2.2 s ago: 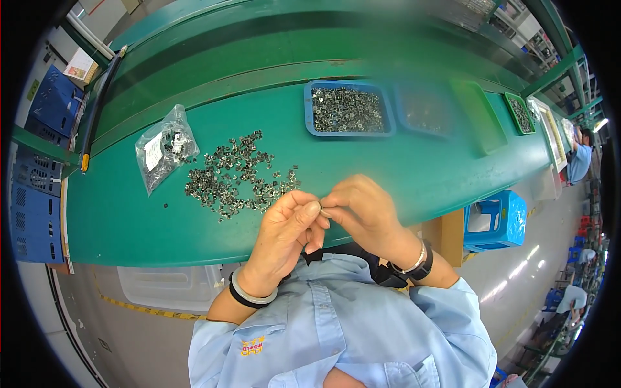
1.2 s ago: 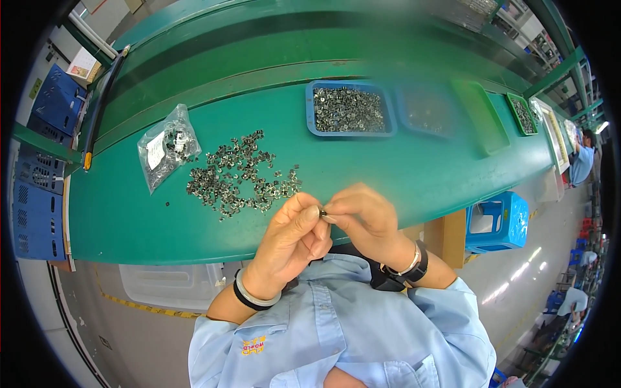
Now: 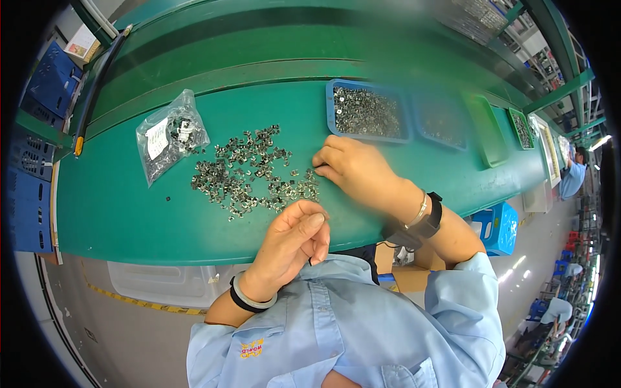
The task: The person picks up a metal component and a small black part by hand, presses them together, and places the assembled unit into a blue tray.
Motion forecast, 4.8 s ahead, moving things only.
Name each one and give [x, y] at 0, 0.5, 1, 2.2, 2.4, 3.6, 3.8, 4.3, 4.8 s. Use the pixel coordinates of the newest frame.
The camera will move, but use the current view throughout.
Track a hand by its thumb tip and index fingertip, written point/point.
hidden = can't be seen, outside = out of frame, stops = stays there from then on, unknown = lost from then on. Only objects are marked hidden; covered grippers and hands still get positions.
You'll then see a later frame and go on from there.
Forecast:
small black and metal component: [315, 168] [336, 205] [341, 211] [341, 215] [343, 219] hidden hidden hidden hidden
small black and metal component: hidden hidden hidden hidden hidden [316, 183] [330, 191] [338, 215] [338, 213]
left hand: [314, 215]/[323, 215] [327, 204]/[337, 204] [332, 207]/[341, 210] [329, 210]/[334, 217] [332, 213]/[334, 218] [288, 200]/[300, 198] [305, 200]/[314, 201] [326, 206]/[337, 215] [326, 207]/[336, 213]
right hand: [324, 173]/[322, 163] [342, 213]/[341, 199] [347, 216]/[351, 204] [346, 224]/[352, 214] [349, 226]/[352, 217] [324, 189]/[322, 178] [333, 199]/[336, 186] [340, 224]/[345, 211] [345, 217]/[348, 207]

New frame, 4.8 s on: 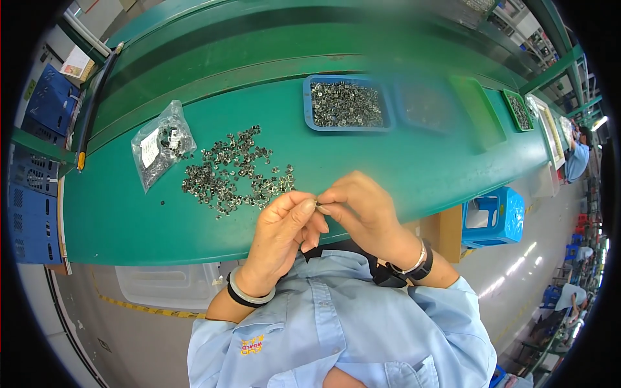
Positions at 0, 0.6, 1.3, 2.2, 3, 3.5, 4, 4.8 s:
small black and metal component: hidden hidden hidden hidden [312, 179] [320, 191] [319, 197] [320, 202]
left hand: [305, 200]/[317, 205] [307, 198]/[313, 206] [303, 202]/[313, 208] [258, 193]/[270, 193] [295, 186]/[309, 188] [308, 187]/[321, 194] [305, 191]/[312, 196] [306, 200]/[313, 201]
right hand: [327, 209]/[326, 198] [326, 210]/[327, 201] [325, 213]/[330, 203] [342, 123]/[342, 117] [319, 187]/[317, 173] [328, 196]/[328, 184] [327, 201]/[327, 191] [325, 208]/[328, 198]

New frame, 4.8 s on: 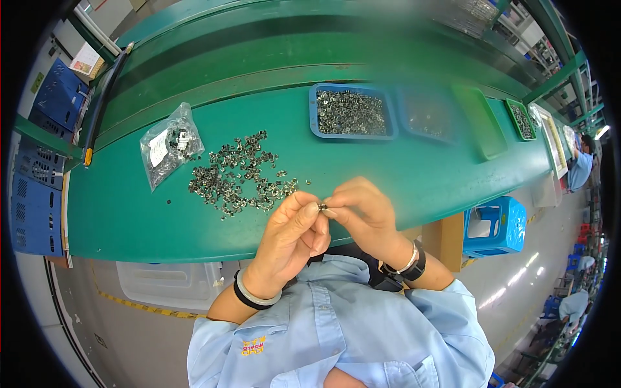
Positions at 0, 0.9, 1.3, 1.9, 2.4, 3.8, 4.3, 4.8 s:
small black and metal component: [309, 181] [309, 181] [305, 183] [309, 207] [319, 209] [322, 213] [321, 215] [319, 210]
left hand: [308, 204]/[315, 205] [277, 200]/[288, 202] [275, 202]/[286, 203] [300, 206]/[313, 205] [310, 206]/[321, 206] [310, 207]/[314, 210] [307, 209]/[315, 213] [305, 205]/[313, 208]
right hand: [327, 213]/[329, 203] [361, 127]/[363, 122] [316, 185]/[320, 175] [320, 212]/[321, 203] [326, 215]/[327, 204] [327, 219]/[327, 209] [326, 221]/[329, 212] [325, 215]/[328, 207]

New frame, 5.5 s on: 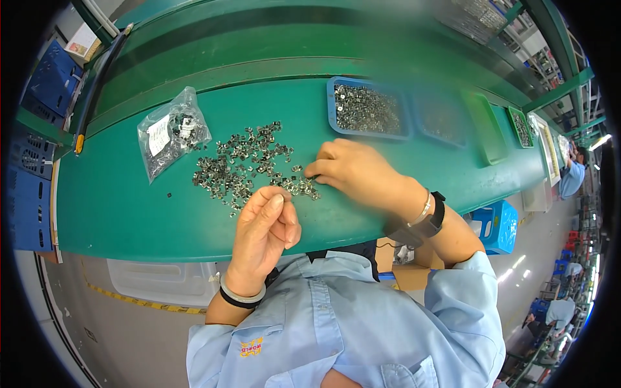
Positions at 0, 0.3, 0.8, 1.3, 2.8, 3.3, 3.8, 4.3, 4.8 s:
small black and metal component: [312, 178] [321, 180] [331, 201] [337, 202] [348, 211] hidden hidden hidden hidden
small black and metal component: hidden hidden hidden hidden hidden hidden [298, 168] [326, 201] [335, 208]
left hand: [273, 197]/[284, 195] [286, 198]/[299, 197] [320, 197]/[331, 202] [327, 196]/[336, 201] [337, 204]/[341, 206] [309, 211]/[318, 213] [311, 213]/[321, 216] [314, 198]/[322, 200] [325, 203]/[330, 207]
right hand: [324, 176]/[315, 167] [329, 185]/[322, 177] [335, 209]/[335, 194] [342, 207]/[348, 197] [349, 213]/[353, 208] [382, 110]/[384, 104] [308, 170]/[305, 163] [334, 204]/[333, 194] [340, 211]/[343, 202]

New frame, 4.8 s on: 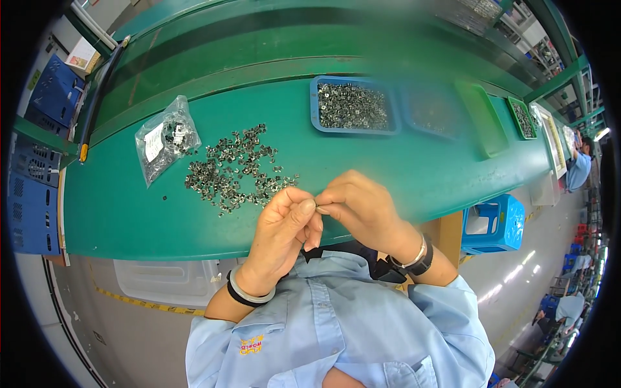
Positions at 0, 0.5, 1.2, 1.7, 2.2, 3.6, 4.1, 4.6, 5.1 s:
small black and metal component: hidden hidden hidden hidden [304, 180] [317, 208] [319, 204] stops
left hand: [305, 201]/[311, 205] [310, 201]/[314, 205] [310, 203]/[316, 205] [262, 196]/[273, 197] [270, 197]/[283, 197] [310, 209]/[311, 201] [309, 202]/[314, 200] stops
right hand: [323, 209]/[323, 200] [331, 210]/[331, 202] [326, 213]/[329, 207] [351, 117]/[350, 106] [314, 187]/[308, 178] [323, 212]/[326, 201] [324, 209]/[326, 199] stops

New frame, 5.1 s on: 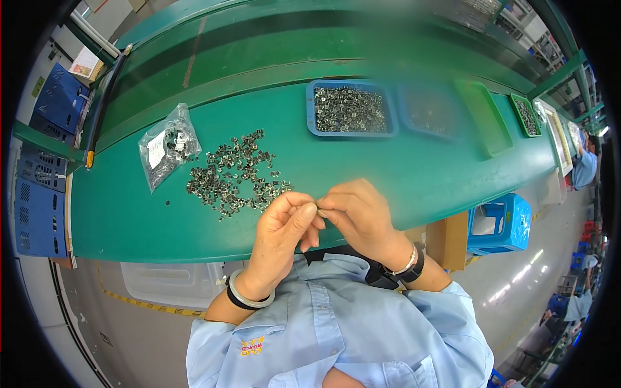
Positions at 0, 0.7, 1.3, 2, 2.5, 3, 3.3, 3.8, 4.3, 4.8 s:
small black and metal component: [318, 208] [318, 211] [315, 216] [335, 160] hidden hidden hidden hidden hidden hidden
left hand: [307, 206]/[313, 207] [308, 204]/[311, 209] [302, 209]/[309, 214] [275, 194]/[288, 200] [248, 197]/[260, 197] [288, 202]/[299, 202] [297, 204]/[311, 207] [302, 202]/[316, 203] [301, 205]/[309, 206] [299, 203]/[303, 209]
right hand: [325, 212]/[325, 202] [326, 214]/[327, 207] [321, 221]/[324, 214] [340, 163]/[344, 155] [318, 187]/[316, 176] [316, 210]/[311, 197] [317, 213]/[314, 198] [322, 208]/[321, 196] [322, 214]/[321, 203] [319, 218]/[318, 209]

